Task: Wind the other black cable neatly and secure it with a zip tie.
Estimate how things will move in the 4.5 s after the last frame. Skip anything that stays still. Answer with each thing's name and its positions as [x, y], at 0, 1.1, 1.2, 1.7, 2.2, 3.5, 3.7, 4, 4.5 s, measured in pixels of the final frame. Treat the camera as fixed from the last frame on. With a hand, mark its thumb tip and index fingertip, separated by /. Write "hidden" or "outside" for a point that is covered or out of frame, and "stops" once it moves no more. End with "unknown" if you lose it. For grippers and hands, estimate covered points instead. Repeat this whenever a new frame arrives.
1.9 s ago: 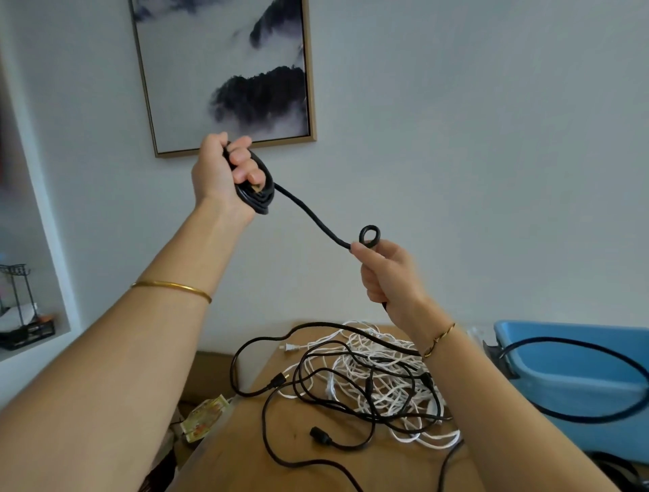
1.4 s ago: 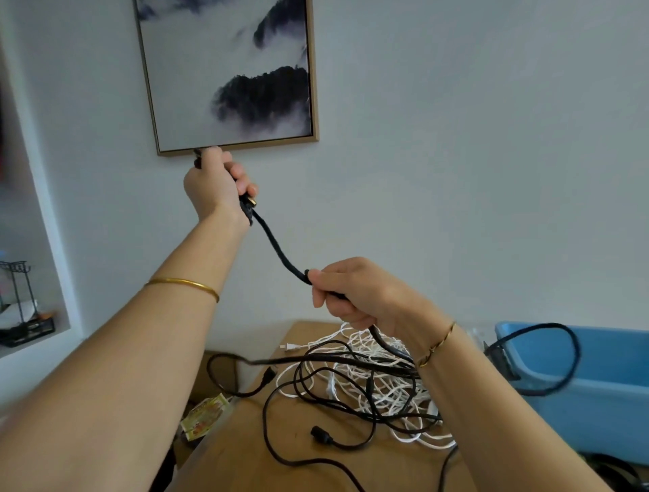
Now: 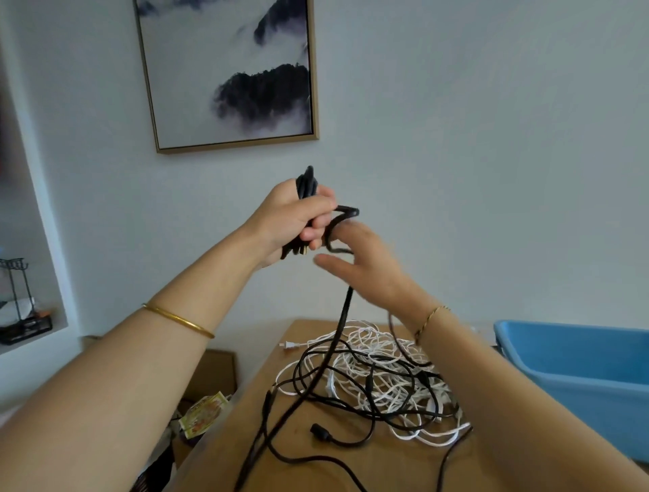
thick black HDMI cable: [305, 208] [308, 244] [311, 235] [305, 199] [283, 187] [294, 231] [255, 264] [285, 225] [309, 240]
left hand: [332, 204]/[335, 199] [322, 223]/[351, 241] [325, 213]/[359, 226] [297, 158]/[323, 161] [266, 141]/[263, 146] [305, 250]/[300, 254] [293, 243]/[291, 273] [317, 219]/[298, 222] [346, 258]/[333, 255]
right hand: [316, 251]/[318, 244] [356, 200]/[356, 224] [352, 205]/[358, 231] [372, 202]/[348, 233] [347, 232]/[349, 260] [419, 223]/[417, 234] [449, 241]/[448, 249] [386, 275]/[380, 282] [367, 223]/[364, 232]

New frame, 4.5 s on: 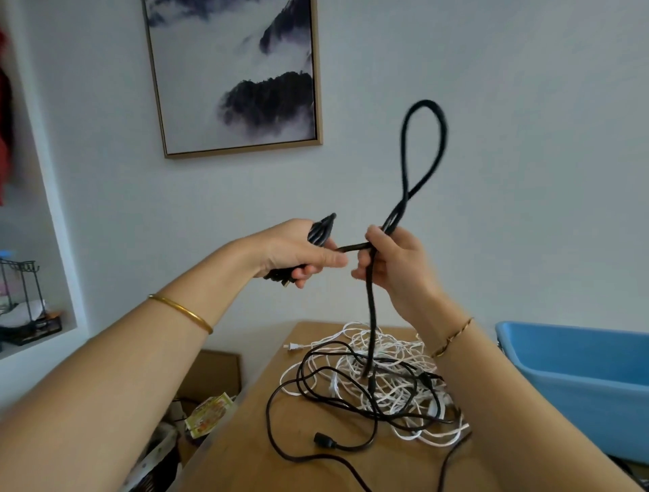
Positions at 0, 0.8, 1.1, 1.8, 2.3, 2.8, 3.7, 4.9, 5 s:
thick black HDMI cable: [312, 243] [309, 256] [309, 213] [323, 255] [323, 285] [307, 247] [268, 236] [312, 274] [315, 274]
left hand: [348, 261]/[335, 258] [319, 230]/[331, 253] [299, 174]/[314, 184] [342, 231]/[349, 246] [349, 258]/[349, 278] [307, 209]/[317, 226] [243, 206]/[241, 215] [324, 228]/[345, 265] [326, 236]/[343, 261]
right hand: [368, 227]/[366, 235] [393, 221]/[382, 223] [398, 244]/[387, 252] [351, 250]/[359, 246] [360, 240]/[364, 243] [378, 256]/[380, 272] [324, 322]/[333, 346] [347, 209]/[344, 207] [346, 213]/[339, 207]

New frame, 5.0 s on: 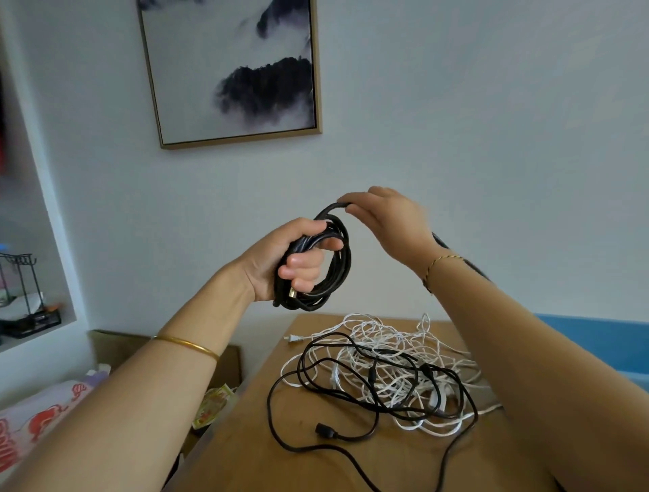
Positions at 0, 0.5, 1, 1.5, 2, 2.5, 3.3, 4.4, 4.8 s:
thick black HDMI cable: [316, 264] [313, 213] [309, 218] [321, 216] [316, 217] [316, 214] [330, 262] [334, 273] [343, 232]
left hand: [328, 225]/[345, 250] [296, 167]/[323, 179] [305, 175]/[316, 187] [319, 172]/[329, 185] [322, 196]/[322, 206] [348, 221]/[334, 224] [359, 248]/[346, 268] [360, 238]/[365, 264] [346, 193]/[359, 211]
right hand: [348, 202]/[340, 196] [356, 246]/[346, 223] [350, 268]/[345, 259] [347, 275]/[341, 272] [341, 274]/[334, 277] [371, 257]/[357, 248] [369, 233]/[384, 250] [401, 245]/[400, 258] [395, 290]/[382, 284]

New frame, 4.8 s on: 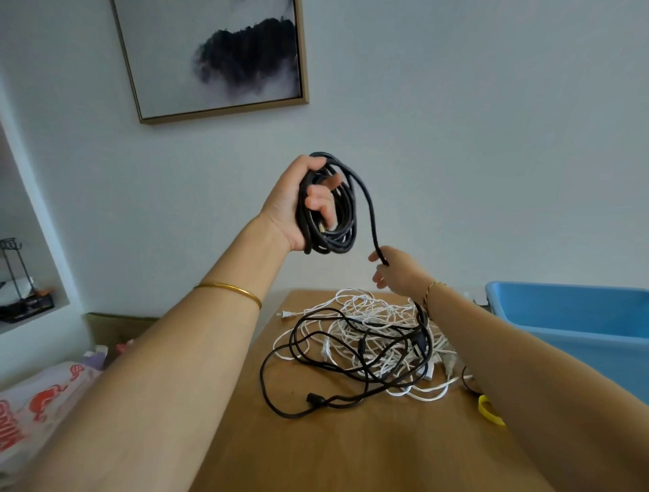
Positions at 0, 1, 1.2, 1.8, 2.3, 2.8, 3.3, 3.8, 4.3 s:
thick black HDMI cable: [329, 205] [315, 255] [328, 268] [332, 291] [299, 277] [290, 258] [301, 267] [314, 249] [287, 231]
thin black power cord: [347, 357] [347, 357] [349, 350] [357, 347] [351, 362] stops
left hand: [329, 162]/[343, 180] [343, 220]/[338, 234] [355, 237]/[349, 250] [362, 259]/[352, 274] [311, 247]/[309, 260] [305, 223]/[302, 242] [321, 219]/[327, 255] [313, 203]/[325, 235] [273, 177]/[272, 197]
right hand: [384, 263]/[371, 258] [412, 259]/[400, 256] [417, 251]/[407, 250] [421, 233]/[417, 225] [395, 224]/[390, 223] [364, 253]/[367, 244] [344, 181]/[346, 193] [346, 190]/[344, 213] [307, 267]/[314, 282]

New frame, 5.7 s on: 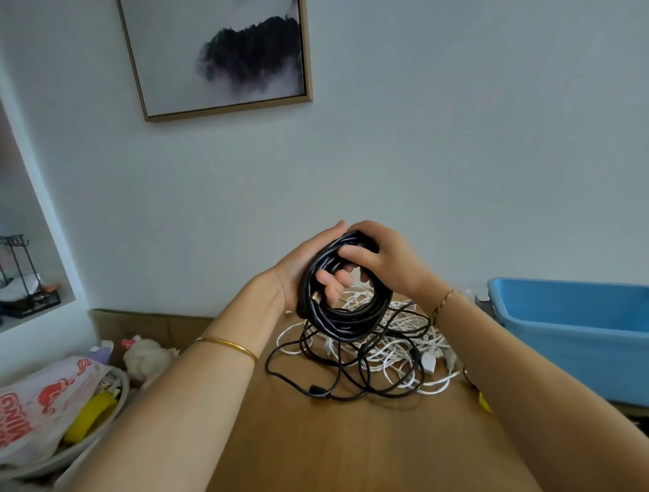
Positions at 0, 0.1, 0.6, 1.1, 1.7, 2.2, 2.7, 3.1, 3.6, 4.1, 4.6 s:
thick black HDMI cable: [345, 286] [353, 289] [432, 347] [537, 406] [575, 406] [580, 401] [482, 365] [433, 346] [430, 345] [429, 346] [439, 348]
black strap tie: [491, 378] [491, 378] [491, 378] [491, 378] [491, 378] [491, 378] [491, 378] [491, 378] [468, 326] [470, 315] [430, 310]
white strap tie: hidden hidden hidden hidden outside outside [525, 452] stops
black strap tie: hidden hidden hidden outside outside outside [642, 489] [541, 428] stops
left hand: [352, 222]/[351, 269] [358, 225]/[364, 274] [431, 294]/[430, 311] [527, 346]/[538, 348] [565, 347]/[574, 354] [571, 341]/[581, 351] [468, 313]/[479, 323] [418, 301]/[426, 306] [415, 302]/[423, 310] [414, 303]/[423, 306] [435, 299]/[434, 328]
right hand: [338, 248]/[342, 242] [345, 247]/[350, 244] [430, 301]/[438, 273] [533, 354]/[532, 322] outside outside [525, 441]/[539, 450] [509, 368]/[474, 343] [499, 335]/[490, 334] [489, 311]/[497, 332] [458, 342]/[460, 349]

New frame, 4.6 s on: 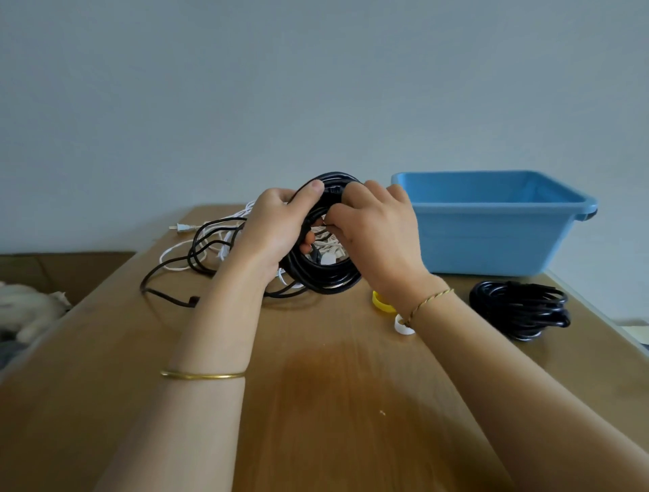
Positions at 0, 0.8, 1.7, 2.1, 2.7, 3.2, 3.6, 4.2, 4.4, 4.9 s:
thick black HDMI cable: [324, 233] [326, 223] [328, 238] [332, 250] [331, 259] [330, 260] [332, 260] [340, 251] [339, 247] [345, 247]
black strap tie: [331, 208] [331, 180] [345, 191] [361, 188] [352, 193] [361, 190] [363, 192] [369, 193] [369, 193] [365, 198]
left hand: [318, 177]/[318, 212] [319, 172]/[327, 187] [328, 190]/[336, 180] [336, 206]/[349, 190] [335, 209]/[346, 198] [339, 217]/[339, 209] [345, 221]/[339, 211] [361, 225]/[346, 199] [362, 223]/[341, 187] [369, 230]/[350, 184]
right hand: [346, 228]/[346, 232] [344, 210]/[359, 201] [337, 206]/[339, 192] [346, 199]/[350, 188] [334, 186]/[345, 181] [343, 194]/[353, 187] [347, 195]/[359, 191] [346, 204]/[352, 202] stops

